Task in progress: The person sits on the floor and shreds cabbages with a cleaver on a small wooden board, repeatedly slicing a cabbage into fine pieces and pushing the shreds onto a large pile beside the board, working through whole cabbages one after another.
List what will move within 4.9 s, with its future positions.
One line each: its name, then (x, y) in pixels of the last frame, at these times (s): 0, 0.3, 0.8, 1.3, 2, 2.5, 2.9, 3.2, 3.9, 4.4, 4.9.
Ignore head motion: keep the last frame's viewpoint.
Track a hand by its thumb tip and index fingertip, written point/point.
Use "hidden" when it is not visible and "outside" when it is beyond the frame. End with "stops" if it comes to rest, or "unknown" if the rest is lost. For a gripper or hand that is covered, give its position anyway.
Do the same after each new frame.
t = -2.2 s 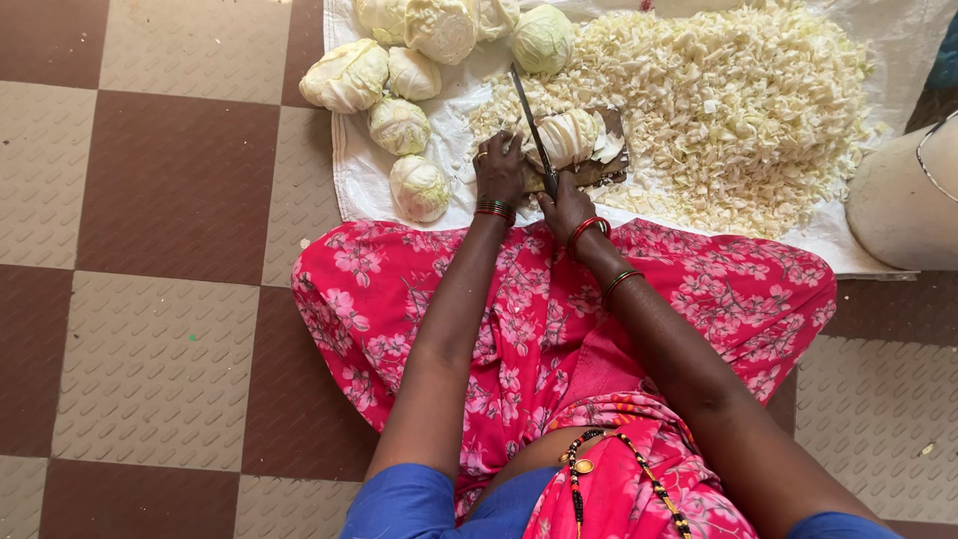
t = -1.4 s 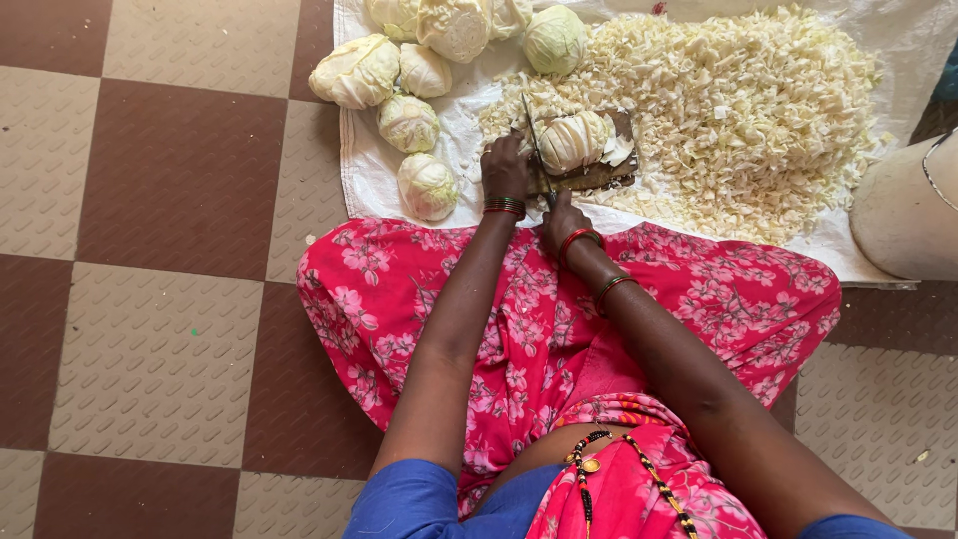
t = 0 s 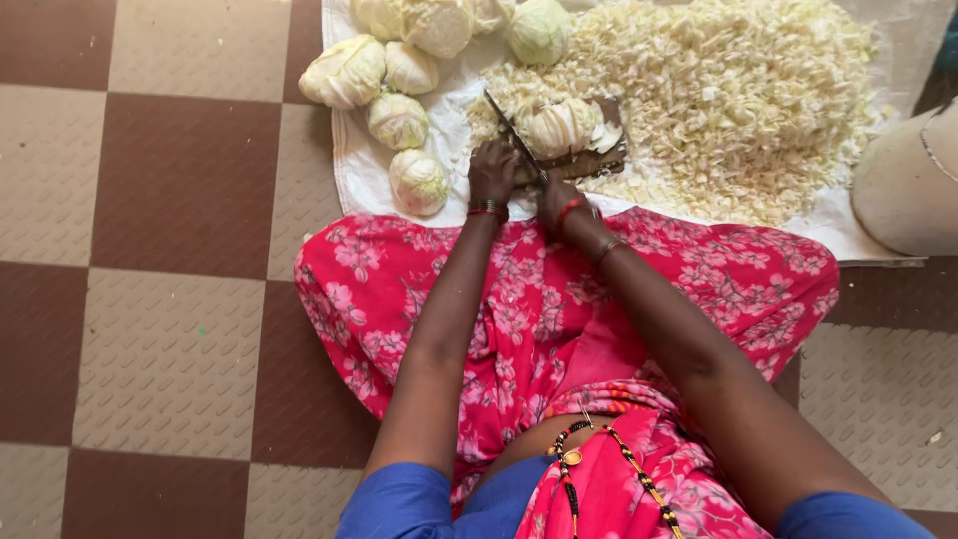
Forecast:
long dark cleaver: (515, 136) (525, 160) (515, 142) (513, 138) (551, 126) (531, 135) (525, 165) (515, 135) (522, 161) (514, 149) (668, 124)
left hand: (522, 144)/(513, 129) (514, 143)/(499, 117) (511, 151)/(495, 127) (502, 152)/(499, 141) (510, 136)/(542, 104) (515, 147)/(506, 137) (511, 152)/(510, 140) (511, 146)/(505, 138) (509, 153)/(491, 127) (507, 155)/(495, 126) (610, 160)/(598, 132)
right hand: (532, 195)/(548, 177) (545, 199)/(558, 182) (535, 200)/(548, 186) (531, 201)/(543, 190) (551, 200)/(570, 178) (536, 200)/(557, 189) (532, 202)/(552, 188) (530, 198)/(540, 184) (534, 217)/(553, 192) (548, 210)/(554, 197) (628, 177)/(650, 172)

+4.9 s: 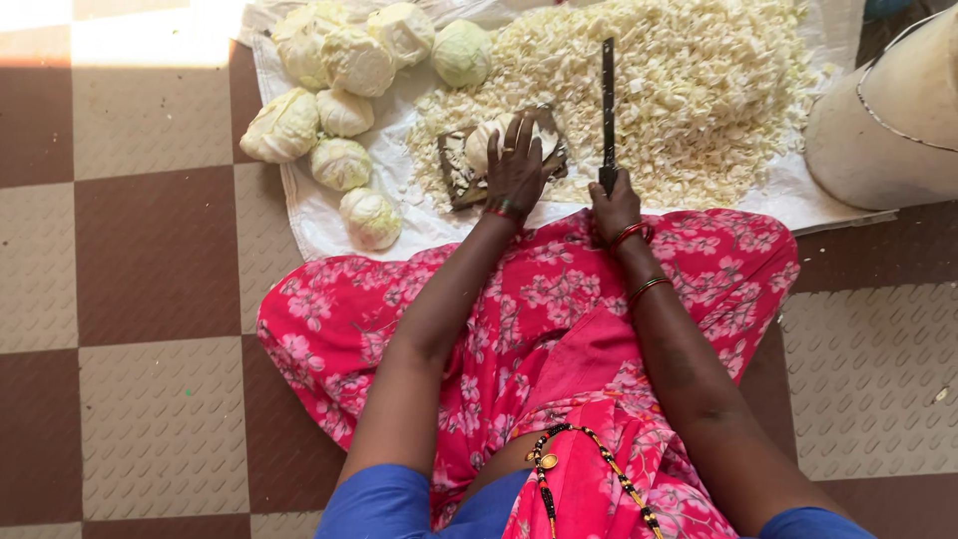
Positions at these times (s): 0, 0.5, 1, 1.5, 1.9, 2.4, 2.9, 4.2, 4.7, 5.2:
long dark cleaver: (608, 114) (579, 126) (549, 136) (544, 125) (537, 134) (534, 132) (543, 137) (575, 104) (536, 119) (526, 130)
left hand: (556, 158)/(539, 132) (556, 158)/(557, 141) (553, 150)/(554, 138) (550, 153)/(551, 135) (541, 170)/(546, 134) (538, 175)/(543, 132) (549, 166)/(551, 126) (459, 152)/(535, 125) (506, 187)/(478, 114) (500, 199)/(495, 105)
right hand: (578, 172)/(600, 163) (572, 187)/(591, 180) (576, 195)/(587, 179) (565, 187)/(579, 175) (568, 187)/(578, 172) (562, 189)/(572, 169) (574, 182)/(586, 166) (568, 170)/(588, 162) (546, 184)/(562, 174) (530, 194)/(547, 186)

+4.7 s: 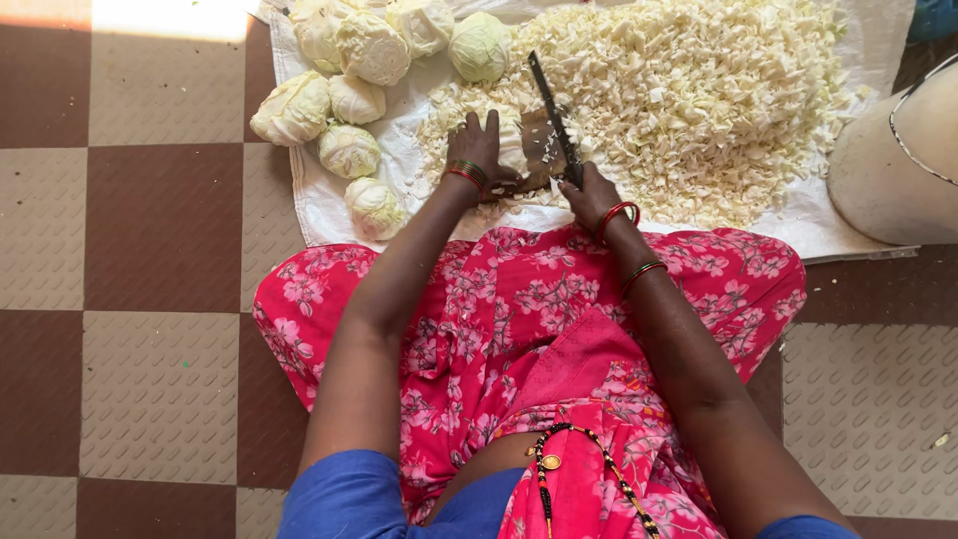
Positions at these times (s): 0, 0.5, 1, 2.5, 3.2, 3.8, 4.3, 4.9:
long dark cleaver: (554, 117) (543, 128) (524, 132) (515, 121) (532, 154) (556, 139) (526, 122) (525, 123)
left hand: (518, 185)/(495, 107) (510, 197)/(513, 100) (516, 185)/(505, 106) (530, 190)/(493, 93) (534, 179)/(505, 102) (527, 180)/(499, 97) (531, 174)/(496, 91) (528, 171)/(499, 99)
right hand: (558, 185)/(576, 175) (541, 193)/(559, 186) (528, 199)/(544, 182) (539, 186)/(553, 165) (541, 217)/(556, 182) (575, 178)/(591, 157) (552, 181)/(577, 146) (520, 193)/(540, 188)

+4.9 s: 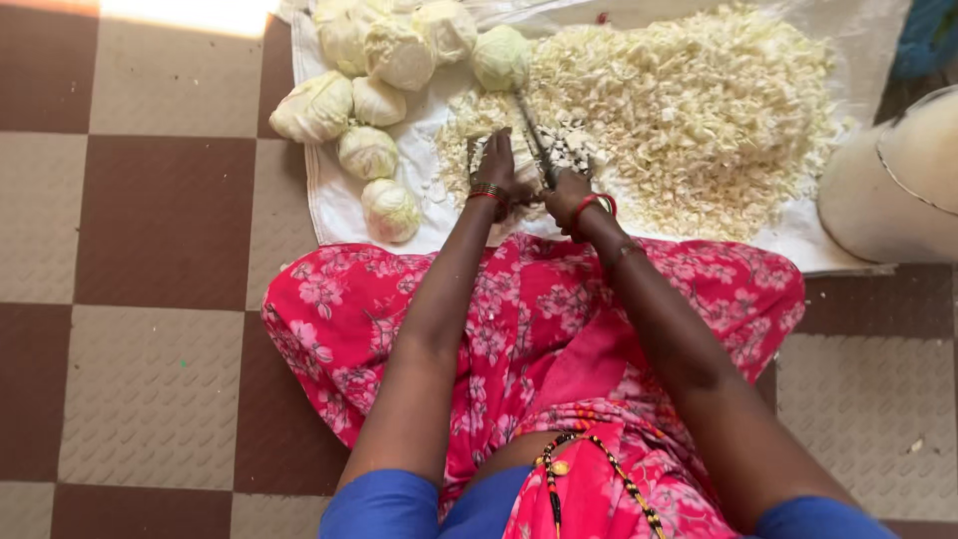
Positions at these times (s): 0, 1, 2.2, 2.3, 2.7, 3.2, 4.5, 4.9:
long dark cleaver: (534, 136) (527, 161) (552, 129) (538, 123) (522, 157) (519, 159) (557, 128) (526, 157)
left hand: (536, 182)/(511, 112) (540, 186)/(509, 118) (536, 196)/(505, 105) (535, 195)/(507, 113) (531, 193)/(507, 117) (521, 183)/(506, 121) (538, 184)/(476, 121) (519, 180)/(489, 115)
right hand: (527, 203)/(545, 200) (549, 219)/(559, 207) (555, 197)/(571, 190) (546, 198)/(561, 186) (531, 219)/(556, 193) (538, 233)/(556, 208) (556, 201)/(569, 193) (546, 215)/(567, 198)

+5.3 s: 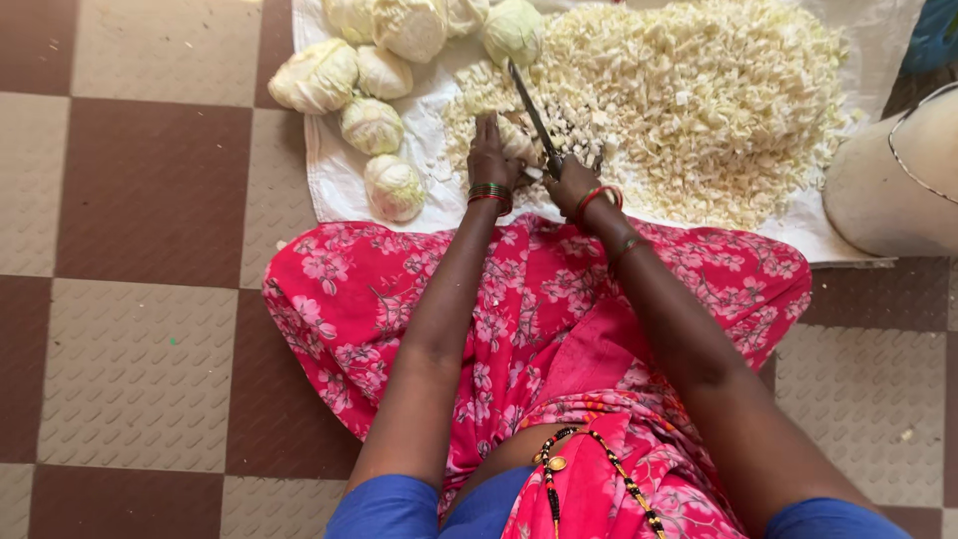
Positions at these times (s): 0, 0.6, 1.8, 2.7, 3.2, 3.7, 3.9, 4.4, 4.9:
long dark cleaver: (533, 115) (531, 148) (513, 135) (511, 133) (526, 126) (537, 124) (548, 101) (537, 127) (534, 142)
left hand: (521, 155)/(490, 94) (517, 158)/(490, 100) (508, 158)/(488, 98) (526, 164)/(492, 100) (532, 156)/(499, 99) (534, 159)/(513, 106) (537, 156)/(522, 101) (544, 157)/(520, 108) (543, 160)/(516, 112)
right hand: (535, 185)/(553, 182) (551, 197)/(564, 175) (529, 189)/(549, 177) (529, 222)/(548, 179) (524, 187)/(534, 187) (557, 184)/(573, 182) (551, 171)/(567, 164) (556, 185)/(570, 171) (558, 196)/(576, 174)

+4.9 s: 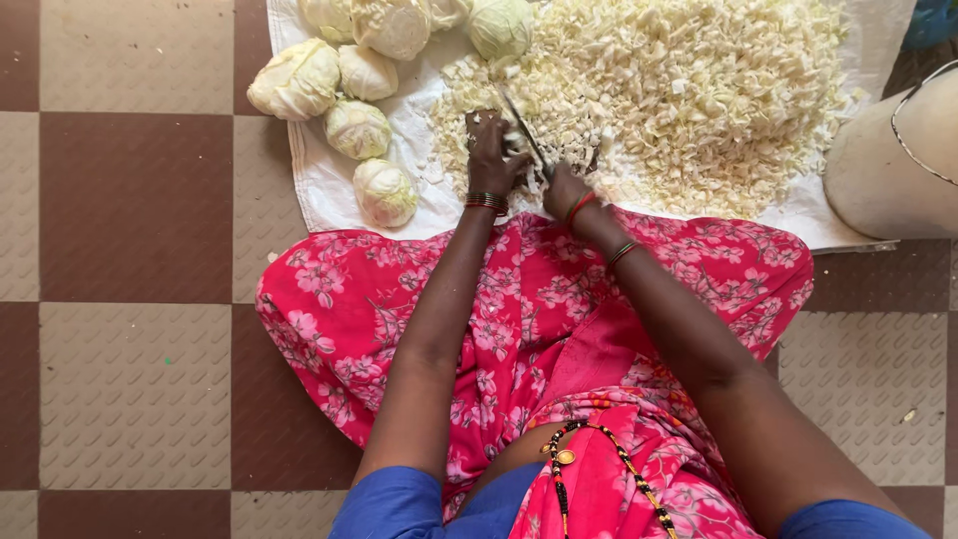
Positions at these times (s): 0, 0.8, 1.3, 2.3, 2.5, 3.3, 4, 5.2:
long dark cleaver: (525, 132) (531, 106) (528, 119) (515, 149) (513, 116) (520, 109) (524, 104) (566, 114)
sliced pale cabbage: (510, 144) (508, 145) (505, 152) (496, 146) (495, 142) (492, 145) (488, 137) hidden
left hand: (536, 150)/(505, 102) (527, 146)/(505, 110) (503, 142)/(488, 112) (511, 151)/(492, 135) (499, 151)/(490, 128) (492, 146)/(489, 129) (496, 148)/(489, 131) (535, 151)/(524, 105)
right hand: (552, 186)/(570, 162) (550, 176)/(559, 168) (549, 170)/(565, 156) (543, 198)/(561, 170) (533, 184)/(548, 173) (539, 170)/(552, 162) (553, 170)/(565, 157) (556, 184)/(568, 182)

